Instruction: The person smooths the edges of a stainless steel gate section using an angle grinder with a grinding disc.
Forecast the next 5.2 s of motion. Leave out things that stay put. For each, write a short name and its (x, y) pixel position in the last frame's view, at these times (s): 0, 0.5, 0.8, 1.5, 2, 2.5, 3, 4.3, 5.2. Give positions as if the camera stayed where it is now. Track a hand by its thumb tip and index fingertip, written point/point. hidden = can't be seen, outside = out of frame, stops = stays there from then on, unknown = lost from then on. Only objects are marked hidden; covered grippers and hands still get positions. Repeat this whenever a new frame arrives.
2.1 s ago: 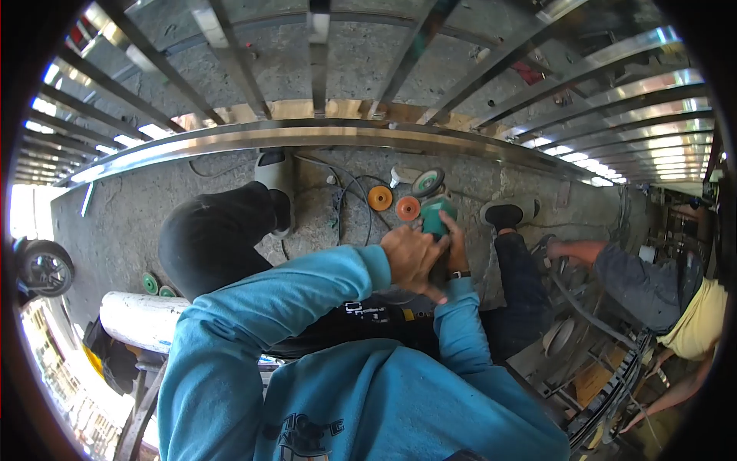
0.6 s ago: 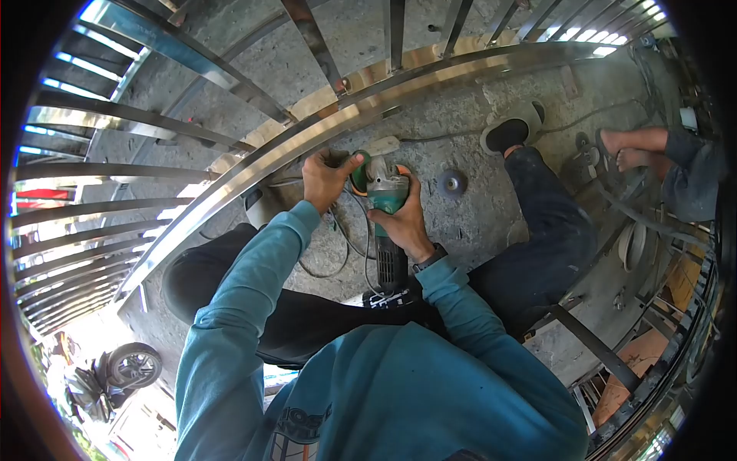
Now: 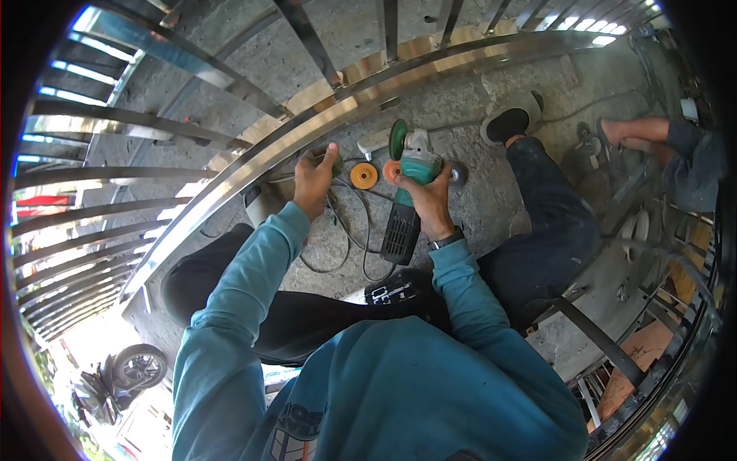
green and black angle grinder: (412, 189) (404, 195) (407, 197) (413, 191) (388, 196) (390, 195) (415, 193) (450, 122) (406, 95)
green polishing compound block: (316, 159) hidden hidden hidden (338, 157) (323, 145) hidden hidden hidden
left hand: (334, 145)/(331, 149) (396, 256)/(393, 211) (393, 260)/(402, 230) (381, 229)/(392, 200) (355, 157)/(343, 144) (341, 147)/(332, 142) (390, 260)/(406, 214) (450, 136)/(464, 158) (385, 102)/(444, 97)
right hand: (396, 178)/(427, 158) (403, 175)/(398, 170) (405, 177)/(396, 177) (402, 177)/(419, 166) (372, 198)/(407, 159) (373, 194)/(410, 158) (412, 173)/(410, 167) (419, 120)/(447, 72) (384, 94)/(412, 47)

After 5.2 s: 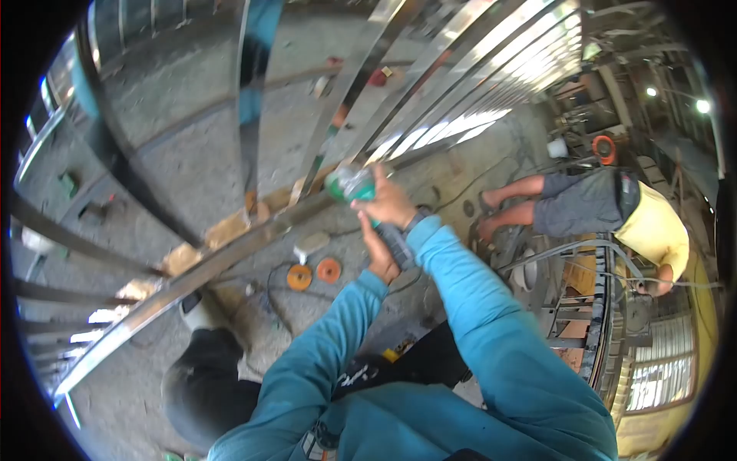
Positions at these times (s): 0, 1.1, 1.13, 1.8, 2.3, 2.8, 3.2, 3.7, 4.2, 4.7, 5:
green and black angle grinder: (370, 205) (345, 202) (346, 201) (391, 223) (355, 207) (351, 205) (370, 212) (360, 204) (354, 202) (352, 205) (396, 222)
left hand: (358, 212)/(395, 206) (331, 205)/(362, 204) (332, 205)/(363, 204) (371, 224)/(407, 220) (336, 208)/(369, 209) (332, 204)/(367, 204) (354, 214)/(386, 213) (340, 211)/(370, 207) (334, 204)/(368, 206) (337, 208)/(369, 209) (378, 225)/(408, 223)
right hand: (354, 205)/(374, 164) (332, 197)/(364, 161) (332, 197)/(365, 162) (371, 217)/(391, 179) (337, 201)/(364, 164) (333, 197)/(360, 160) (350, 208)/(374, 169) (335, 201)/(360, 163) (333, 195)/(361, 160) (335, 199)/(359, 162) (373, 218)/(399, 181)

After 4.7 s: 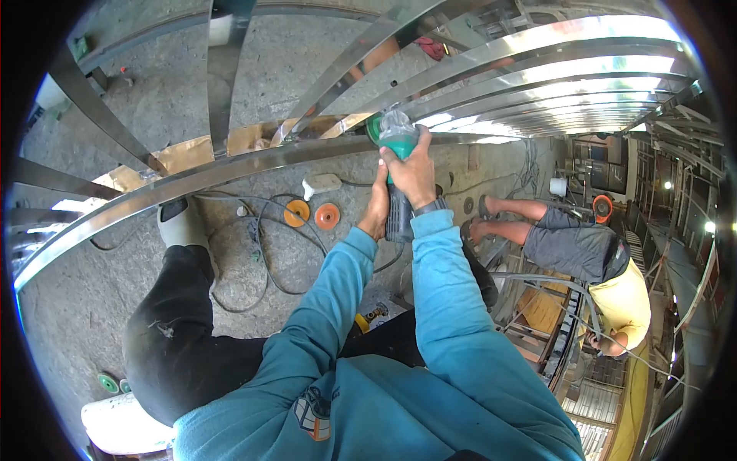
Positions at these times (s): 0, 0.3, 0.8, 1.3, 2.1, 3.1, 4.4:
green and black angle grinder: (398, 163) (431, 195) (405, 165) (429, 195) (449, 189) (440, 181) (382, 234)
left hand: (382, 159)/(407, 172) (413, 192)/(435, 200) (385, 165)/(412, 170) (412, 192)/(435, 200) (465, 214)/(425, 215) (465, 231)/(428, 187) (390, 164)/(364, 151)
right hand: (387, 150)/(424, 124) (415, 183)/(450, 158) (390, 154)/(424, 123) (413, 184)/(443, 156) (457, 161)/(438, 164) (438, 146)/(420, 155) (377, 227)/(398, 192)

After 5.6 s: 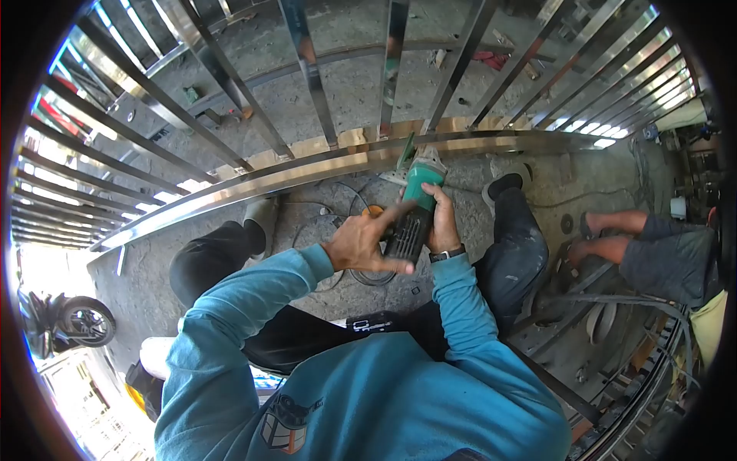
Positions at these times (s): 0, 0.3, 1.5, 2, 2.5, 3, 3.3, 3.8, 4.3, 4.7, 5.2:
green and black angle grinder: (419, 201) (430, 189) (437, 195) (444, 193) (435, 197) (436, 198) (412, 207) (398, 210) (395, 213) (413, 205) (445, 196)
green polishing compound block: hidden hidden hidden hidden hidden (379, 196) (352, 155) (356, 156) (348, 151) (359, 169) hidden
left hand: (412, 268)/(404, 202) (416, 274)/(432, 222) (420, 267)/(412, 218) (407, 269)/(416, 221) (407, 268)/(411, 227) (393, 243)/(399, 201) (360, 139)/(359, 140) (369, 143)/(368, 145) (364, 142)/(362, 146) (362, 145)/(370, 149) (412, 277)/(431, 238)
right hand: (429, 183)/(409, 184) (454, 175)/(415, 168) (454, 187)/(424, 183) (461, 191)/(432, 174) (443, 190)/(423, 183) (444, 190)/(424, 181) (411, 205)/(398, 199) (389, 217)/(384, 203) (383, 226)/(378, 212) (411, 212)/(395, 196) (460, 192)/(433, 177)

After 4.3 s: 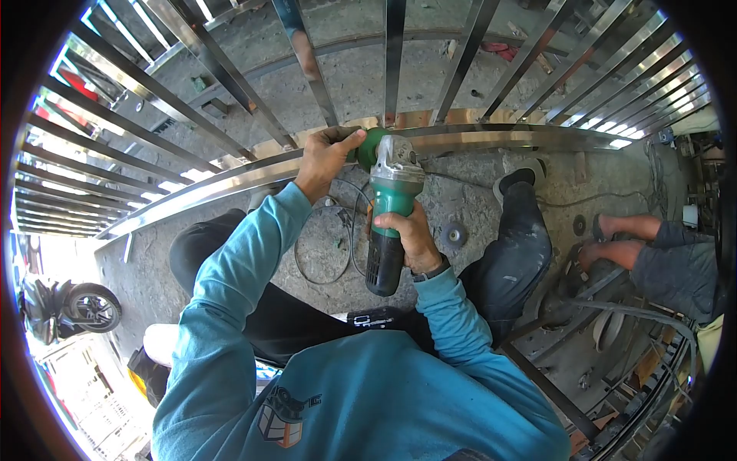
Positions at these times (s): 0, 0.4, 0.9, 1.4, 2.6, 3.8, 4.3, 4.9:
green and black angle grinder: (393, 207) (412, 199) (446, 191) (427, 201) (459, 182) (462, 175) (452, 155) (453, 157)
green polishing compound block: (347, 142) (357, 160) hidden hidden hidden hidden hidden hidden
left hand: (362, 132)/(362, 136) (359, 135)/(369, 139) (408, 276)/(429, 236) (402, 281)/(402, 236) (459, 166)/(460, 176) (460, 158)/(466, 163) (449, 142)/(458, 146) (450, 144)/(457, 147)
right hand: (379, 221)/(376, 206) (409, 207)/(394, 190) (462, 187)/(434, 171) (427, 194)/(411, 190) (453, 204)/(471, 170) (456, 197)/(471, 166) (453, 171)/(457, 139) (454, 173)/(455, 141)

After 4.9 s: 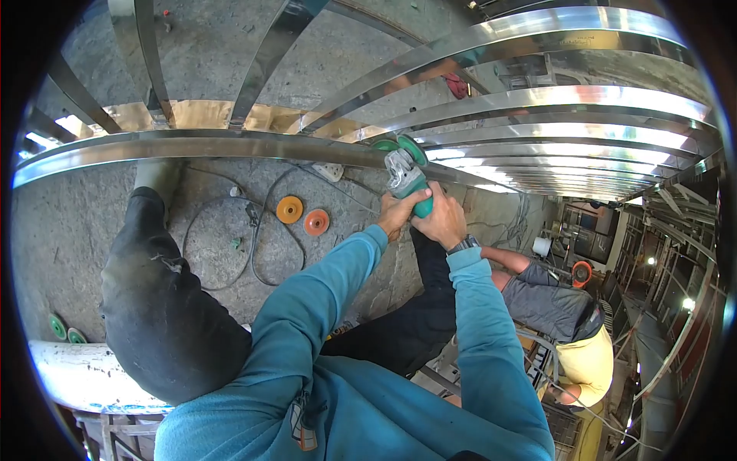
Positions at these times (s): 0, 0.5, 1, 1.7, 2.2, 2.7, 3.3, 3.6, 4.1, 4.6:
green and black angle grinder: (420, 199) (422, 210) (412, 198) (415, 223) (414, 217) (412, 207) (410, 202) (420, 228) (445, 204) (445, 209)
left hand: (427, 190)/(420, 185) (430, 202)/(419, 199) (421, 187)/(411, 183) (425, 216)/(416, 211) (426, 206)/(413, 204) (422, 198)/(412, 196) (419, 193)/(409, 192) (432, 219)/(421, 216) (454, 197)/(441, 197) (457, 204)/(448, 199)
right hand: (418, 217)/(429, 185) (418, 228)/(433, 197) (406, 213)/(421, 186) (404, 240)/(421, 216) (405, 233)/(423, 209) (401, 224)/(419, 199) (398, 220)/(418, 195) (407, 245)/(428, 220) (435, 220)/(452, 197) (441, 226)/(455, 199)

